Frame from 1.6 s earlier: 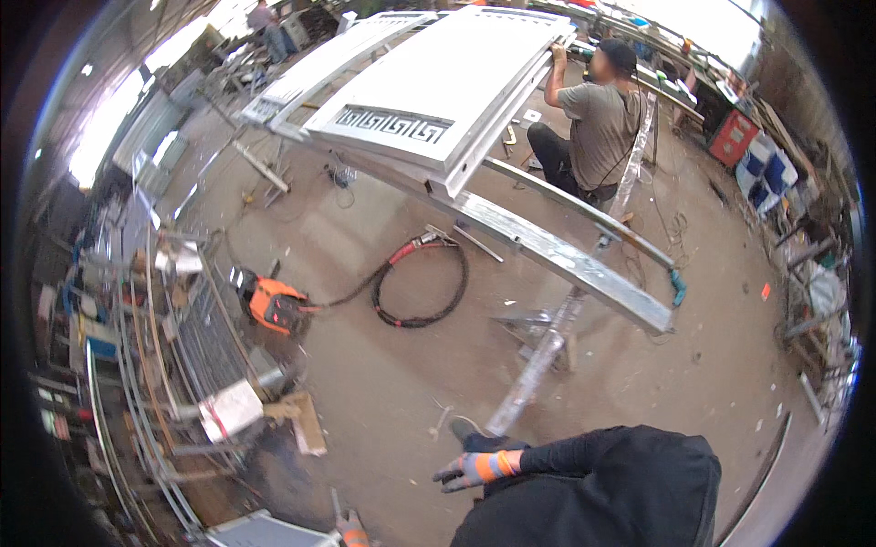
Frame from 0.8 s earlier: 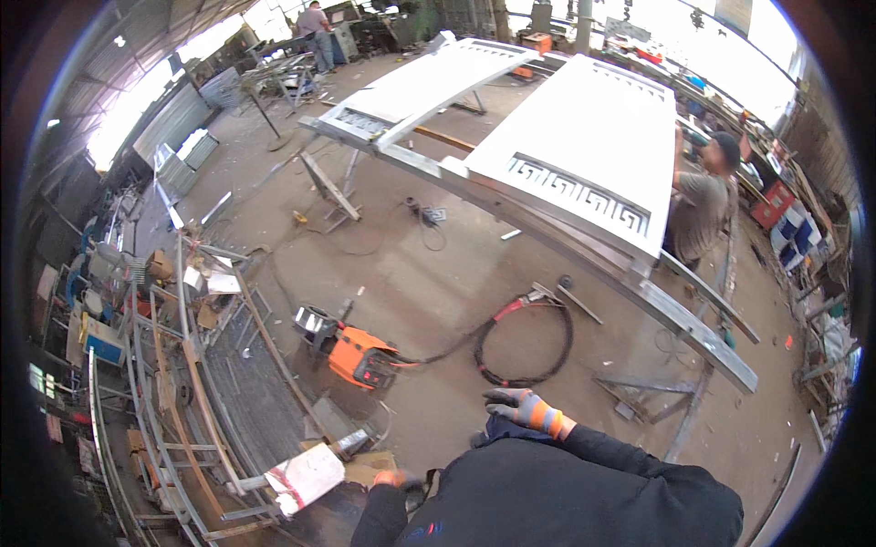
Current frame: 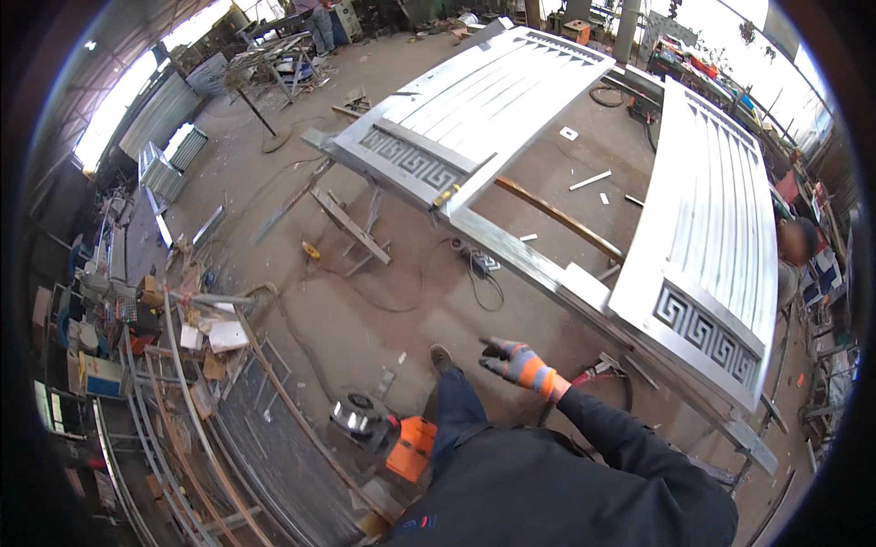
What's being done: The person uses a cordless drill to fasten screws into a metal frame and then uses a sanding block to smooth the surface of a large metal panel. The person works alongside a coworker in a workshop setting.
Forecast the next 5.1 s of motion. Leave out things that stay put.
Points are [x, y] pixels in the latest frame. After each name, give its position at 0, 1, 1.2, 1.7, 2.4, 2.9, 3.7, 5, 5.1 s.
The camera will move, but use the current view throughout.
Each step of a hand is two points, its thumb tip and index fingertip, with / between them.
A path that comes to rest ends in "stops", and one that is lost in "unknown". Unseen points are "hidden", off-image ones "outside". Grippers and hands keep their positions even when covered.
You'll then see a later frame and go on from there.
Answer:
flat file with yellow and black handle: [464, 181] [446, 153] [420, 121] [409, 140] [409, 140] [406, 142] [407, 151] [411, 143] [412, 145]
left hand: [437, 478]/[435, 479] [414, 143]/[428, 155] [423, 108]/[428, 116] [413, 120]/[416, 123] [413, 116]/[416, 120] [410, 119]/[415, 124] [392, 128]/[397, 117] [399, 122]/[401, 121] [400, 123]/[401, 122]
right hand: [483, 362]/[483, 338] [433, 164]/[443, 164] [408, 123]/[409, 134] [394, 136]/[397, 141] [406, 129]/[396, 138] [406, 134]/[415, 129] [401, 126]/[410, 123] [412, 117]/[410, 118] [413, 120]/[411, 121]

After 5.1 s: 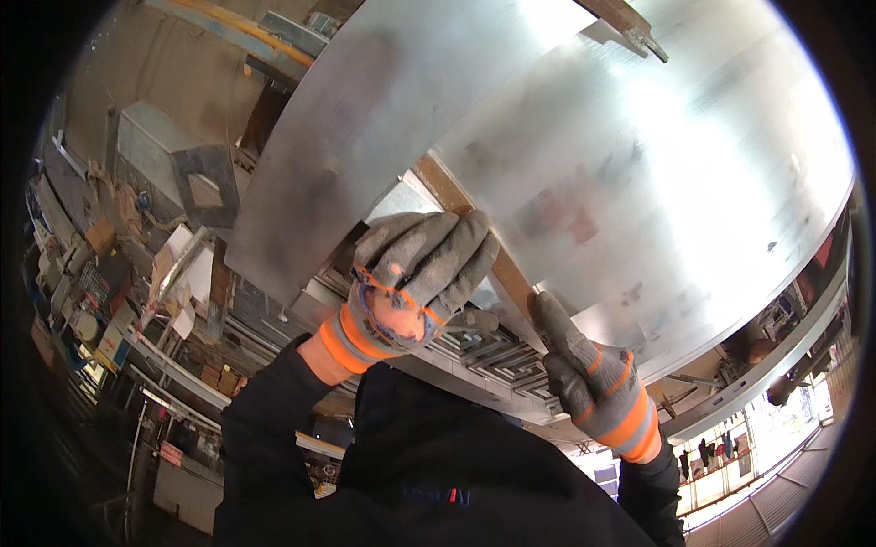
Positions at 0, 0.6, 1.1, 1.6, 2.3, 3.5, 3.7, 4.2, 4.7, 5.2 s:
left hand: [493, 293]/[493, 242] [490, 297]/[491, 246] [498, 310]/[496, 250] [472, 278]/[491, 247] [480, 282]/[488, 242] [483, 267]/[498, 231] [476, 281]/[486, 255] [482, 291]/[487, 246] [467, 276]/[483, 242] [465, 276]/[498, 245]

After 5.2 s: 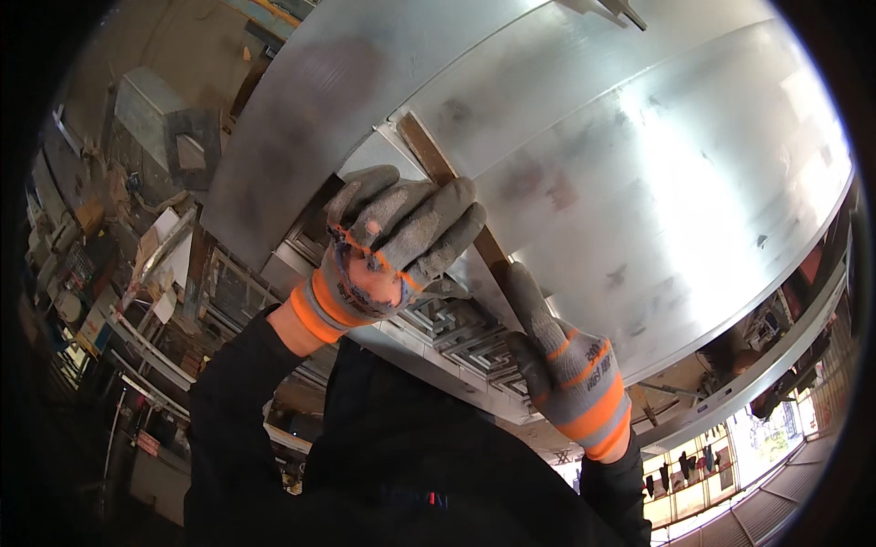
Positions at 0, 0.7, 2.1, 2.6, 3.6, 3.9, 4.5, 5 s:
flat file with yellow and black handle: [487, 243] [491, 250] [500, 244] [498, 250] [494, 249] [502, 258] [496, 258] [668, 264]
left hand: [439, 246]/[474, 212] [439, 246]/[473, 215] [442, 243]/[476, 218] [450, 248]/[478, 226] [451, 256]/[472, 223] [449, 254]/[479, 233] [457, 269]/[469, 230] [306, 160]/[298, 94]
right hand: [527, 347]/[516, 277] [522, 345]/[516, 269] [522, 293]/[520, 298] [516, 301]/[518, 295] [519, 311]/[517, 298] [523, 318]/[520, 301] [521, 319]/[523, 299] [646, 304]/[640, 302]

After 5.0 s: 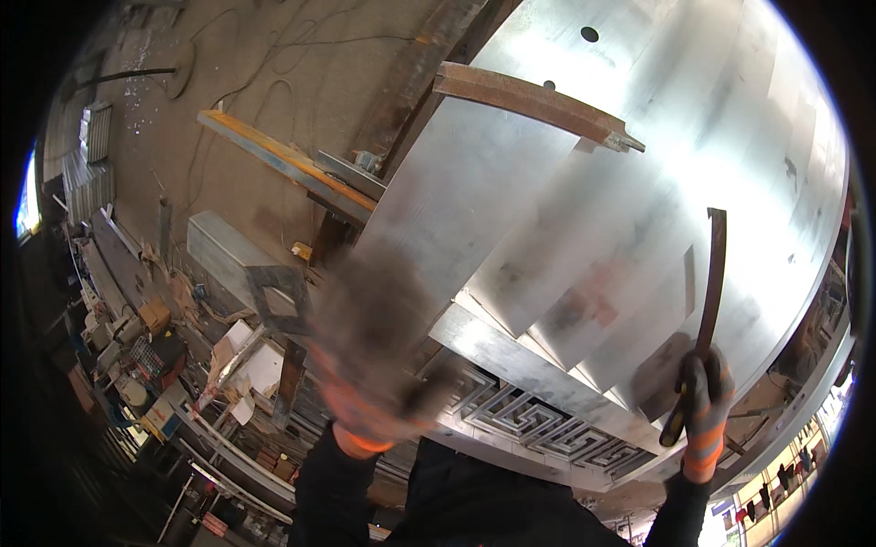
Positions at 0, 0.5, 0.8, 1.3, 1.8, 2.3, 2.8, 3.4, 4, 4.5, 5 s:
wide rusty file without handle: [541, 105] [544, 111] [568, 140] [542, 331] [508, 325] [509, 320] [511, 319] [509, 320] [511, 322] [511, 323] [516, 328]
left hand: [407, 338]/[387, 286] [477, 125]/[465, 86] [443, 97]/[437, 69] [528, 46]/[494, 20] [537, 36]/[486, 12] [540, 32]/[475, 12] [531, 31]/[467, 15] [532, 39]/[483, 8] [504, 28]/[486, 7] [528, 26]/[471, 15] unknown
right hand: [694, 366]/[688, 366] [673, 232]/[695, 165] [609, 211]/[602, 150] [562, 375]/[561, 315] [539, 375]/[525, 310] [543, 377]/[530, 315] [539, 374]/[526, 315] [534, 379]/[522, 314] [540, 375]/[526, 312] [543, 374]/[530, 315] [542, 379]/[530, 320]

